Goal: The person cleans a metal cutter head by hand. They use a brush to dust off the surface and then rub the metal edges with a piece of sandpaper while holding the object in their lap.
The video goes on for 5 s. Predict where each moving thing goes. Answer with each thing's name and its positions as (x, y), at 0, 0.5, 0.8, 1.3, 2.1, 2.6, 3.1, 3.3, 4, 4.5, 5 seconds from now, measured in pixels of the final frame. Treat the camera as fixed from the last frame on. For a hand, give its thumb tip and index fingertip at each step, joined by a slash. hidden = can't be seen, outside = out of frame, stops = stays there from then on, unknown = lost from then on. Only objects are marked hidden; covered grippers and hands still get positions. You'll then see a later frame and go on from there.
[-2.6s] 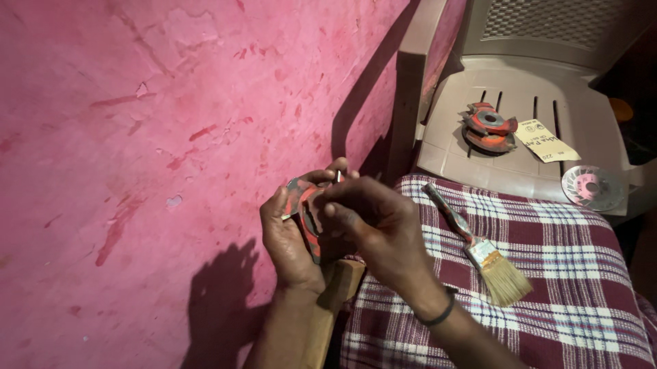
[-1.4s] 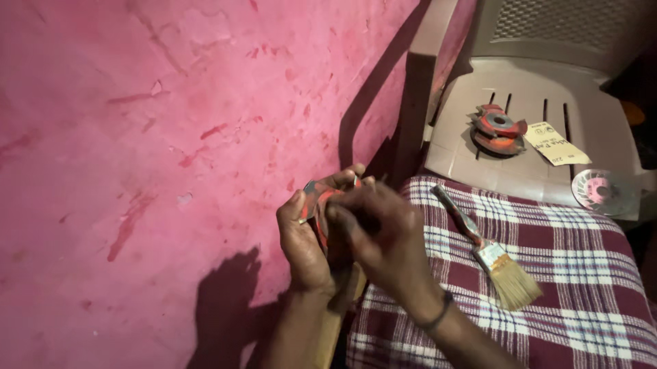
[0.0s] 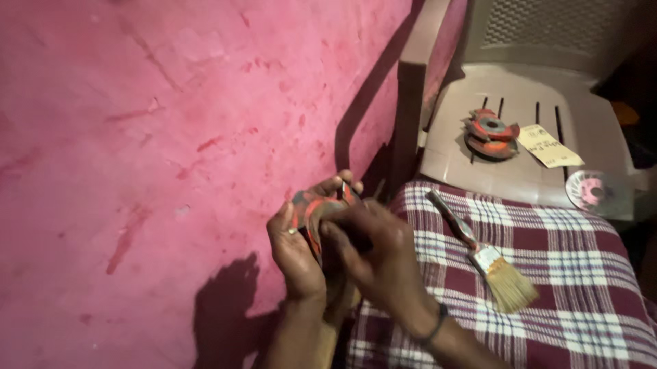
folded brown sandpaper piece: (344, 227) (346, 234) (344, 238) (345, 225) (345, 222) (350, 224) (352, 217) (352, 204) (353, 215) (352, 204) (349, 217)
right hand: (330, 226)/(331, 215) (334, 230)/(335, 218) (330, 236)/(331, 222) (345, 244)/(332, 217) (347, 236)/(333, 211) (348, 242)/(335, 215) (338, 256)/(327, 218) (339, 243)/(330, 211) (331, 245)/(324, 219) (337, 235)/(328, 208) (331, 243)/(324, 217)

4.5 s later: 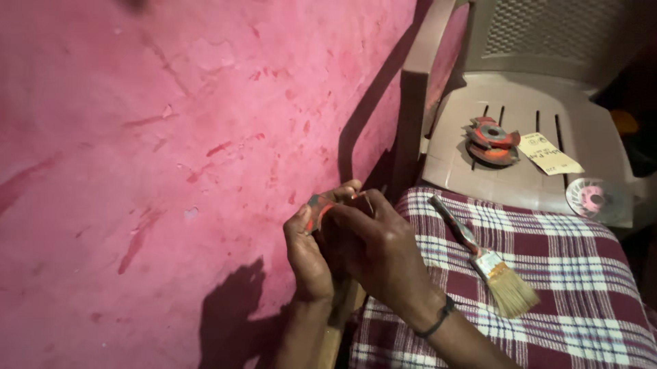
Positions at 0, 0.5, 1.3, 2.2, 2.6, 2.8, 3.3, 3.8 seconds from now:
folded brown sandpaper piece: (356, 207) (353, 220) (354, 220) (356, 215) (357, 217) (358, 223) (358, 209) (357, 221)
right hand: (342, 238)/(333, 212) (336, 246)/(329, 221) (334, 251)/(326, 221) (337, 241)/(330, 219) (338, 244)/(330, 220) (340, 251)/(330, 224) (349, 243)/(336, 217) (340, 246)/(332, 222)

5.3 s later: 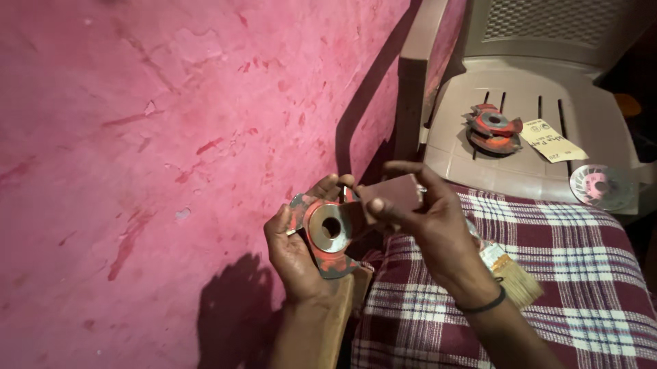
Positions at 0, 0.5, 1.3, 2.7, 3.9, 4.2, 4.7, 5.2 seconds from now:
red and grey metal cutter head: (330, 227) (323, 226) (322, 226) (325, 224) (327, 229) (323, 225) (316, 220) (321, 224)
folded brown sandpaper piece: (390, 198) (351, 218) (350, 217) (352, 215) (349, 232) (347, 227) (341, 212) (344, 228)
left hand: (280, 205)/(331, 179) (289, 203)/(340, 179) (290, 204)/(340, 179) (294, 203)/(343, 181) (288, 205)/(346, 187) (287, 204)/(342, 189) (286, 203)/(342, 193) (286, 204)/(339, 195)
right hand: (375, 204)/(384, 171) (333, 230)/(340, 221) (329, 226)/(336, 221) (335, 221)/(341, 217) (331, 234)/(337, 226) (325, 228)/(333, 214) (325, 221)/(328, 212) (325, 230)/(330, 221)

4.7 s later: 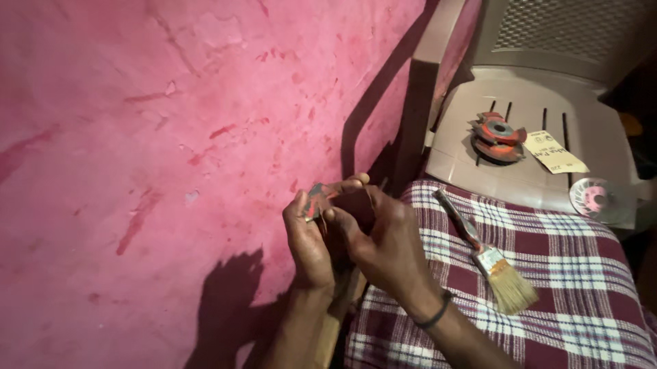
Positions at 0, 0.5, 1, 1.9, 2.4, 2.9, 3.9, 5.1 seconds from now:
folded brown sandpaper piece: (352, 206) (354, 222) (356, 214) (353, 207) (351, 219) (353, 216) (353, 224) (354, 202)
right hand: (336, 214)/(339, 205) (335, 223)/(340, 215) (336, 220)/(341, 218) (336, 214)/(339, 213) (332, 220)/(334, 213) (332, 222)/(338, 218) (332, 223)/(335, 218) (334, 204)/(337, 197)

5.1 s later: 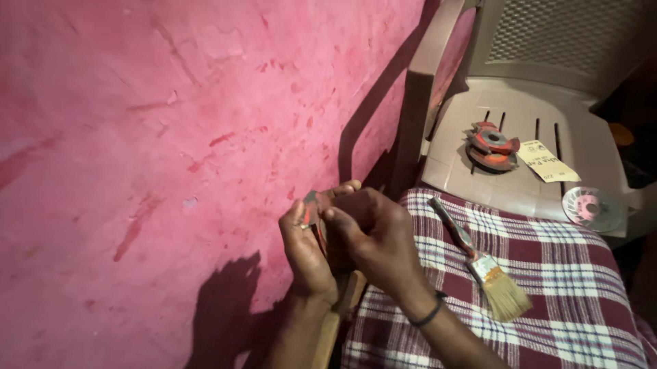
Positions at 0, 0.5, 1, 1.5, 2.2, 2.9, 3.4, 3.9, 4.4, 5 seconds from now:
red and grey metal cutter head: (322, 218) (331, 227) (329, 227) (327, 226) (329, 219) (322, 218) (310, 207) (325, 219) (329, 225) (328, 217)
folded brown sandpaper piece: (352, 208) (378, 214) (358, 227) (358, 229) (394, 215) (347, 264) (358, 255) (370, 231) (358, 227) (357, 215)
left hand: (297, 201)/(346, 189) (291, 201)/(343, 191) (290, 201)/(340, 191) (284, 207)/(341, 190) (275, 193)/(324, 181) (267, 195)/(333, 171) (260, 196)/(307, 171) (282, 198)/(330, 179) (295, 194)/(334, 171) (304, 193)/(339, 177)
right hand: (333, 210)/(336, 203) (363, 214)/(366, 206) (345, 231)/(351, 211) (343, 231)/(351, 211) (380, 212)/(385, 194) (334, 276)/(332, 256) (347, 257)/(351, 243) (360, 238)/(362, 220) (338, 233)/(343, 225) (350, 223)/(349, 214)

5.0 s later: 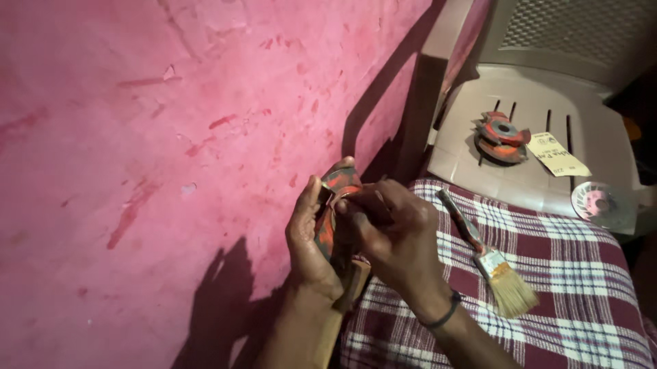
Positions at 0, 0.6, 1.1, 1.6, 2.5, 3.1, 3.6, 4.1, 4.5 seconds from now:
folded brown sandpaper piece: (364, 208) (364, 216) (367, 225) (363, 207) (362, 222) (366, 234) (363, 207) (365, 234) (363, 220)
right hand: (357, 216)/(356, 207) (347, 221)/(351, 217) (345, 221)/(349, 218) (351, 215)/(356, 213) (345, 212)/(358, 211) (354, 226)/(352, 223) (353, 217)/(358, 210) (351, 227)/(355, 227) (351, 222)/(359, 207)

